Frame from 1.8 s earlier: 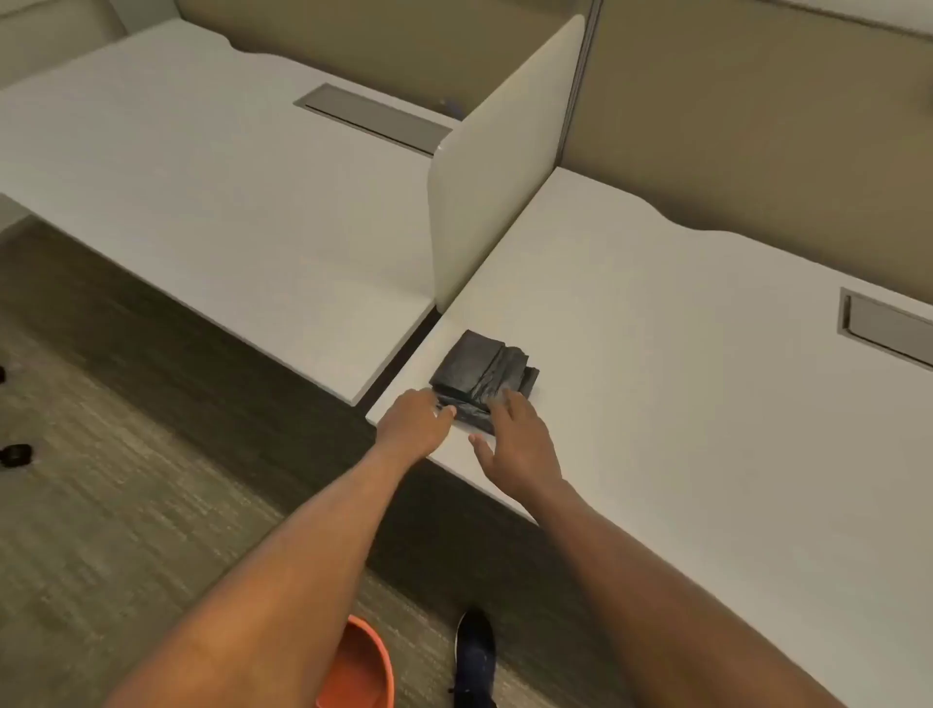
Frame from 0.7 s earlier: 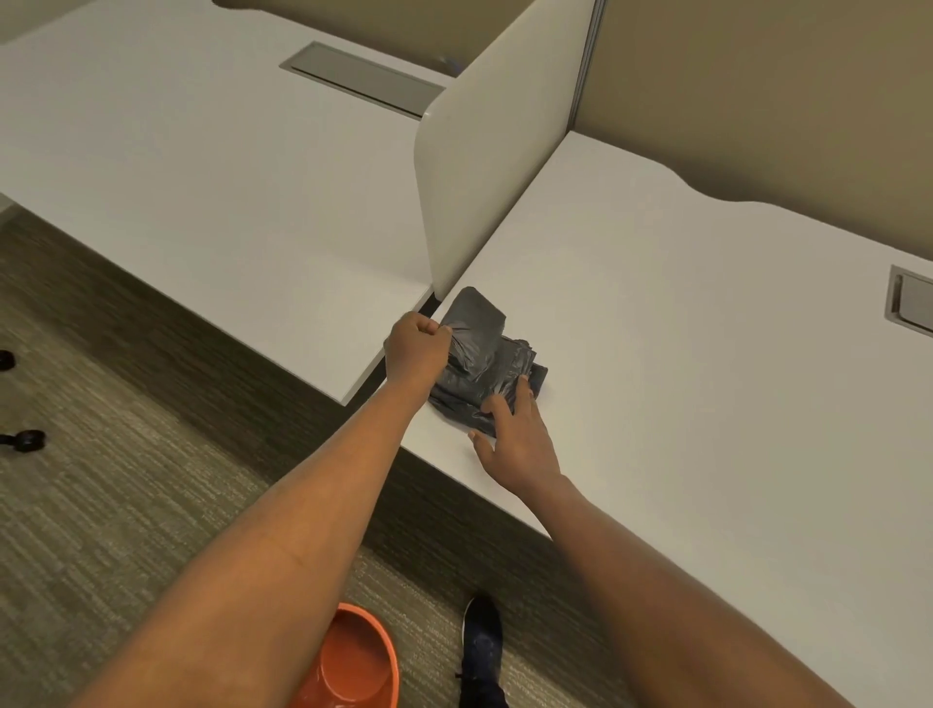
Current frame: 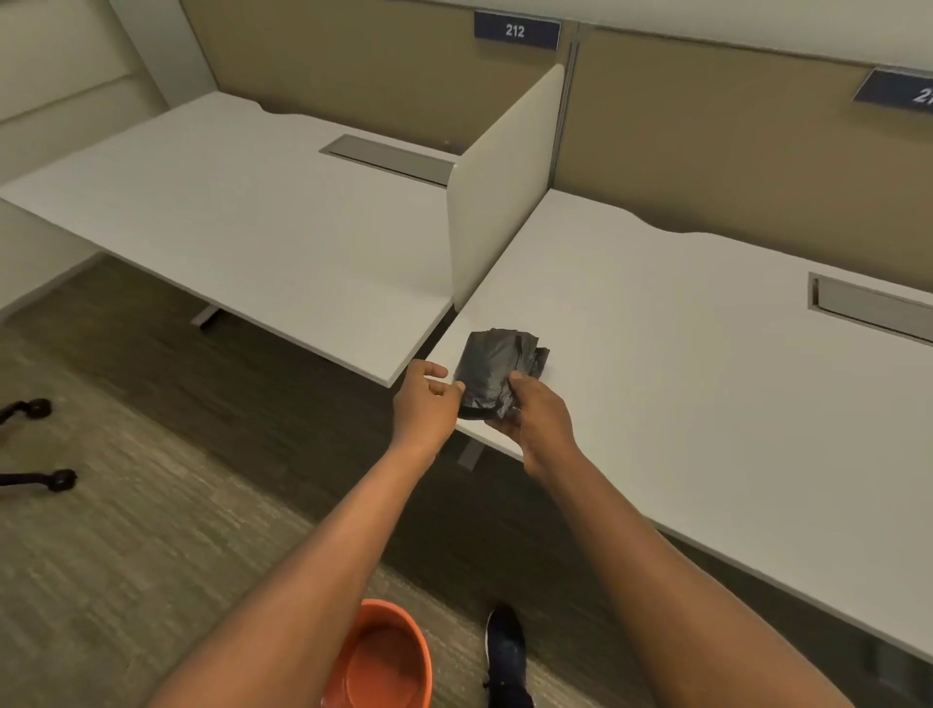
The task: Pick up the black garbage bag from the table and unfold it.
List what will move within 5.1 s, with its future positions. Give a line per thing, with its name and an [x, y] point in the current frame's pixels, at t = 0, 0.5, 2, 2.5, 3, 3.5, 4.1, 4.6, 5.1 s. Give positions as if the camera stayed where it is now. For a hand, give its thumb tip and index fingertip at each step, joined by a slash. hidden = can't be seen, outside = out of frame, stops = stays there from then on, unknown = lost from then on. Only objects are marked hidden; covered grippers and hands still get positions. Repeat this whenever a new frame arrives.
black garbage bag: [488, 372] [454, 560] outside outside outside outside outside outside outside
left hand: [459, 381]/[445, 370] [412, 543]/[426, 540] outside outside outside outside outside outside outside
right hand: [515, 375]/[501, 378] [490, 539]/[474, 548] outside outside outside outside outside outside outside

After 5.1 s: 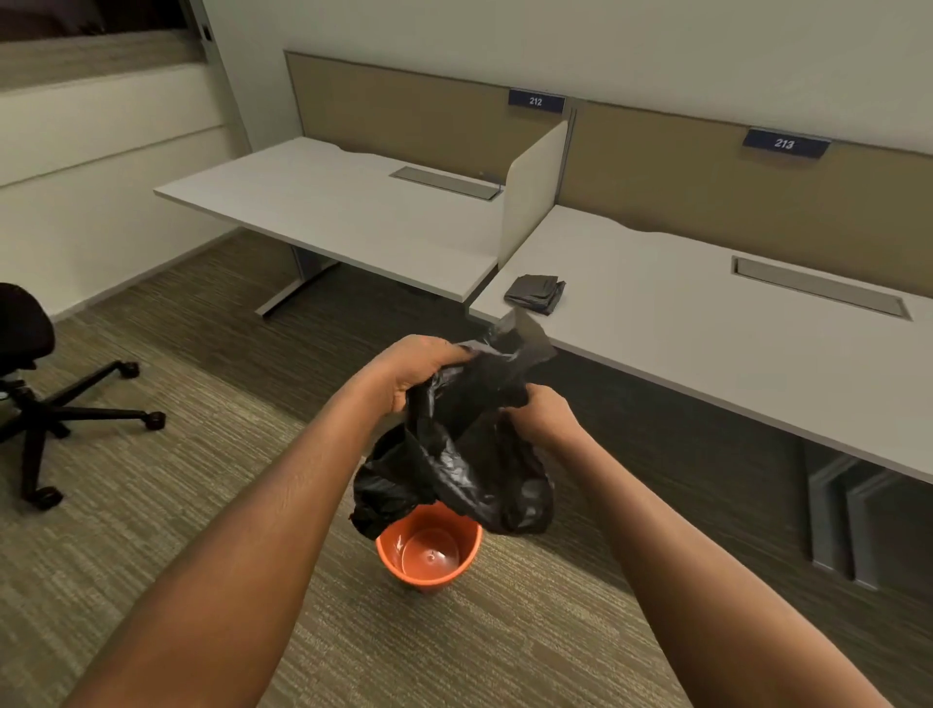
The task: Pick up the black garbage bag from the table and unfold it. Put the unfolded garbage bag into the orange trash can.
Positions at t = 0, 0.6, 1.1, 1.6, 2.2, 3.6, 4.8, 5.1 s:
black garbage bag: [459, 442] [530, 190] [459, 350] [460, 475] [466, 411] [431, 461] [411, 493] [425, 503]
left hand: [476, 354]/[469, 368] [404, 157]/[403, 122] [360, 275]/[381, 261] [362, 442]/[382, 453] [392, 465]/[394, 476] [380, 407]/[392, 397] [400, 449]/[415, 462] [373, 449]/[397, 458]
right hand: [498, 407]/[502, 407] [574, 244]/[566, 225] [592, 281]/[577, 272] [563, 439]/[541, 441] [553, 474]/[524, 466] [482, 402]/[483, 407] [438, 458]/[448, 465] [461, 464]/[462, 465]

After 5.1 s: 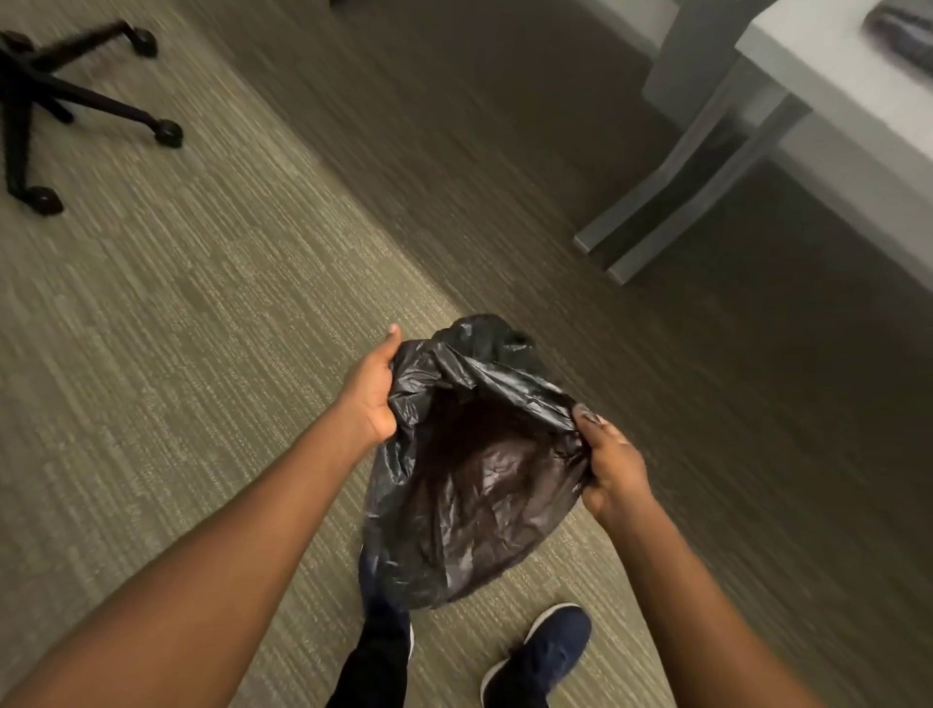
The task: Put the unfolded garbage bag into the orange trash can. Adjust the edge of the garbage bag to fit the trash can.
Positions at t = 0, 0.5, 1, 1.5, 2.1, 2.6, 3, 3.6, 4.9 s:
black garbage bag: [474, 464] [491, 478] [428, 482] [477, 469] [481, 422] [474, 411] [478, 411] [476, 420] [473, 442]
left hand: [406, 325]/[447, 358] [370, 358]/[381, 385] [331, 351]/[359, 372] [388, 389]/[393, 394] [397, 367]/[398, 379] [392, 357]/[397, 371] [393, 350]/[400, 365] [395, 373]/[382, 377] [425, 537]/[413, 521]
right hand: [566, 412]/[568, 410] [586, 521]/[581, 518] [518, 511]/[505, 504] [587, 448]/[583, 441] [560, 386]/[555, 396] [561, 371]/[558, 378] [572, 371]/[568, 378] [577, 388]/[582, 405] [510, 537]/[512, 528]

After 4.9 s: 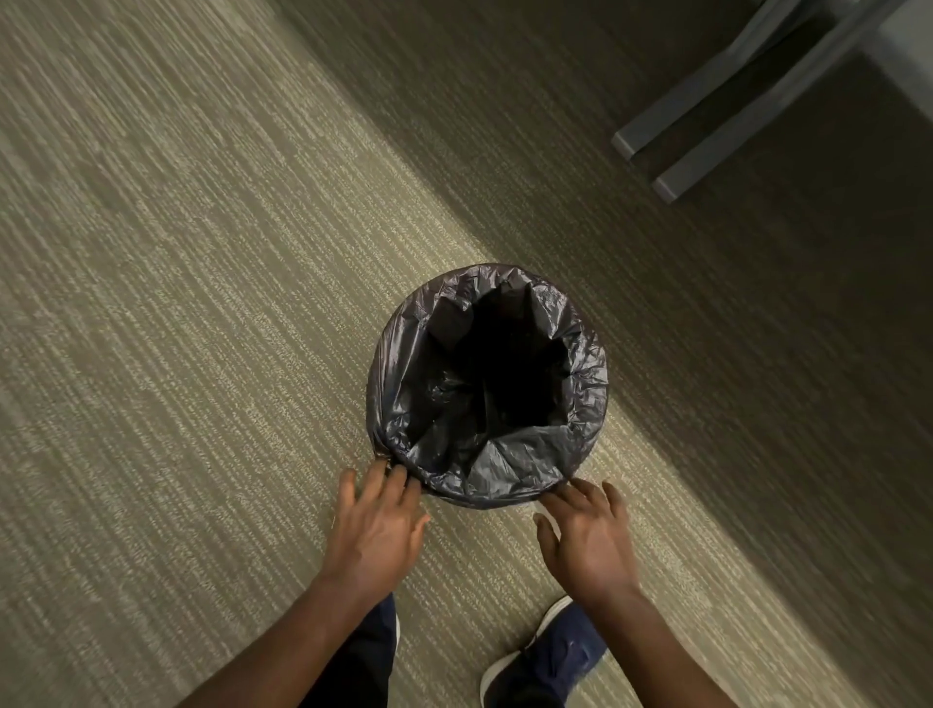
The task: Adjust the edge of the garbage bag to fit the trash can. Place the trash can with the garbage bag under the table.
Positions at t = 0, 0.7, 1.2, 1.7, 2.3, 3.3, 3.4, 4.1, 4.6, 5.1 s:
black garbage bag: [487, 385] [489, 381] [493, 382] [497, 383] [491, 381] [491, 385] [493, 387] [541, 388] [677, 365] [770, 277]
orange trash can: [487, 391] [487, 391] [487, 391] [487, 391] [487, 391] [515, 365] [522, 368] [607, 374] outside outside
left hand: [419, 516]/[401, 492] [371, 365]/[383, 378] [384, 314]/[387, 322] [392, 325]/[401, 345] [431, 309]/[407, 282] [394, 385]/[388, 392] [382, 386]/[381, 391] [464, 451]/[459, 440] [560, 435]/[555, 424] [671, 281]/[655, 283]
right hand: [541, 518]/[539, 505] [612, 396]/[590, 408] [608, 344]/[619, 342] [512, 452]/[526, 433] [504, 332]/[537, 283] [615, 358]/[587, 379] [628, 352]/[594, 372] [626, 435]/[624, 435] [850, 409]/[799, 428] [794, 399]/[794, 384]

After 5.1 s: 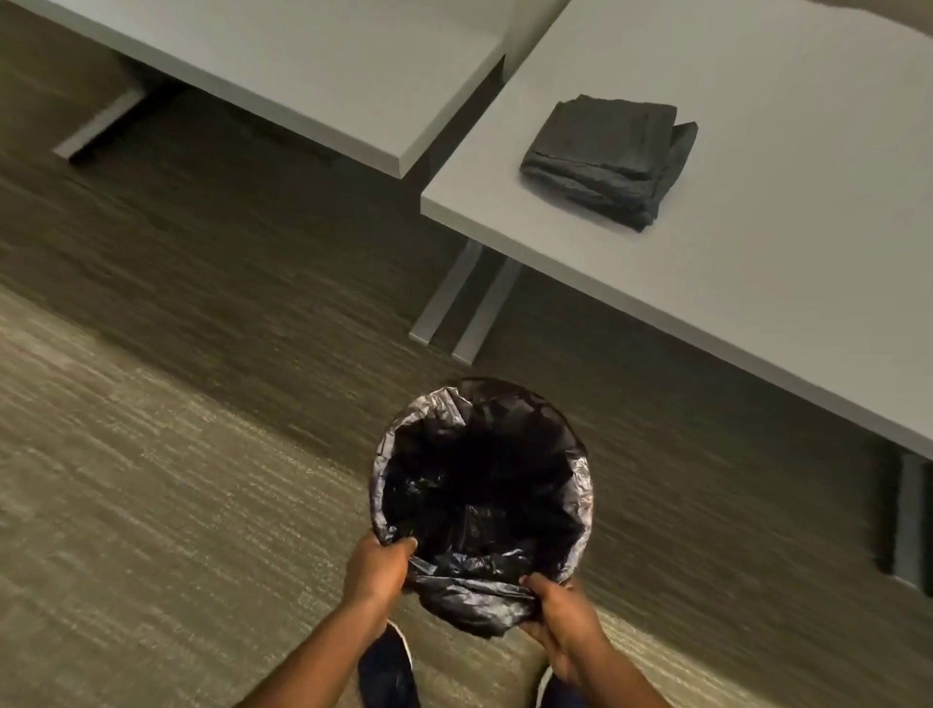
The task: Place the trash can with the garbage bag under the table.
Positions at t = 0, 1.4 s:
black garbage bag: [481, 504] [554, 345]
orange trash can: [481, 504] [548, 357]
left hand: [416, 543]/[411, 541] [521, 357]/[506, 347]
right hand: [521, 591]/[521, 574] [577, 377]/[576, 384]

